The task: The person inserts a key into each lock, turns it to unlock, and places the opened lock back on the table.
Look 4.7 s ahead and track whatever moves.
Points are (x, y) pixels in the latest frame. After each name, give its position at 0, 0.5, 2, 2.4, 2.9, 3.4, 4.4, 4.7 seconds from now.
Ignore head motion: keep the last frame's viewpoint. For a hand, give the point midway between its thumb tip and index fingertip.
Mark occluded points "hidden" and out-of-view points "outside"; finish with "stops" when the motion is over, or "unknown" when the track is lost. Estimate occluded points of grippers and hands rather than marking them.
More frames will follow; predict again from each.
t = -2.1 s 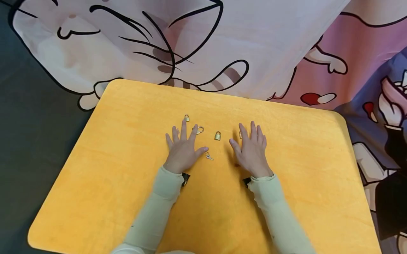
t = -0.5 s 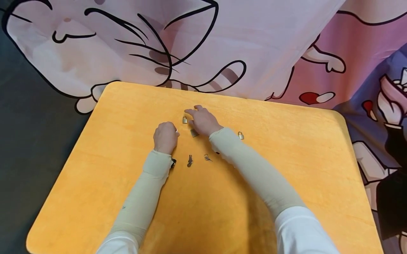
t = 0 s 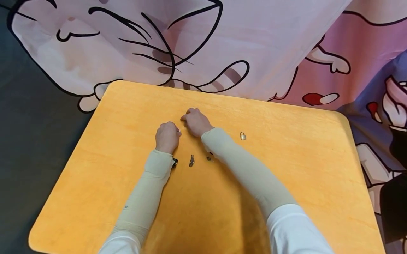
small brass padlock: (187, 121) (187, 121) (215, 127) (222, 131) stops
small silver key: hidden hidden (210, 129) (215, 132) stops
left hand: (179, 133) (179, 133) (207, 128) (214, 130) stops
right hand: (182, 120) (185, 120) (214, 125) (222, 129) stops

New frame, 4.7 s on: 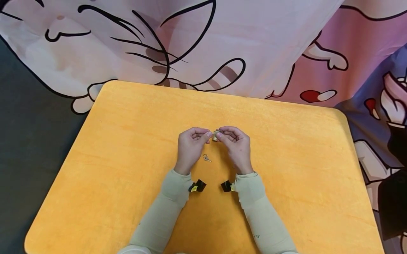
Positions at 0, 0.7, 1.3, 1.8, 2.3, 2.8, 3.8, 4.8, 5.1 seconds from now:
left hand: (210, 132) (211, 132) (211, 130) (211, 134) (211, 136) (211, 137) (217, 142) stops

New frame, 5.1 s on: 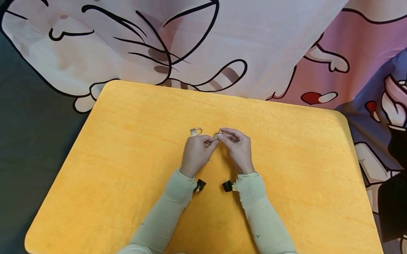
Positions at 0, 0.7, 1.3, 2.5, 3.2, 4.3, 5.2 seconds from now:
small brass padlock: (219, 134) (218, 135) (218, 135) (216, 137) (215, 139) (214, 137) (192, 121)
small silver key: (217, 140) (216, 140) (215, 141) (213, 142) hidden (211, 142) (190, 128)
left hand: (217, 142) (216, 143) (216, 144) (214, 145) (213, 146) (213, 144) (191, 148)
right hand: (219, 132) (218, 133) (218, 133) (216, 136) (215, 137) (215, 135) (191, 119)

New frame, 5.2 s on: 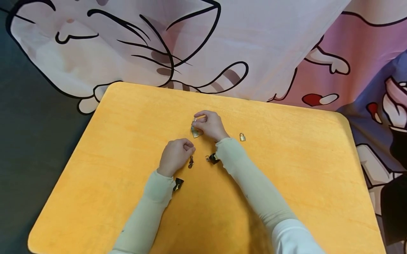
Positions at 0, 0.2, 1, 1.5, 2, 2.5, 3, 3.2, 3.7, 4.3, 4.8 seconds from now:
small brass padlock: (194, 122) (188, 122) stops
small silver key: (192, 129) (187, 128) stops
large brass padlock: (196, 133) (196, 133) (196, 133) (196, 133) (197, 133) (196, 139) (194, 140) (198, 136) (217, 135) (219, 138) (218, 138)
bunch of dark keys: (191, 162) (191, 162) (191, 162) hidden hidden hidden (195, 155) (194, 152) (204, 146) (212, 143) (213, 143)
left hand: (193, 149) (193, 153) (193, 160) (190, 164) (186, 163) (186, 158) (188, 150) (189, 147) (203, 143) (213, 143) (212, 143)
right hand: (193, 120) (187, 120) (184, 122) (194, 123) (200, 132) (196, 136) (191, 141) (195, 137) (215, 136) (217, 139) (217, 140)

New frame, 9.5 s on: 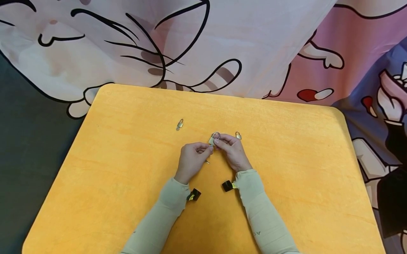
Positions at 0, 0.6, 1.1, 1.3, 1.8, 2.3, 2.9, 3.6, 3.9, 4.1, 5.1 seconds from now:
left hand: (212, 148) (211, 151) (210, 151) (210, 151) (210, 152) (210, 152) (209, 152) (208, 152) (209, 152) (209, 152) (205, 153)

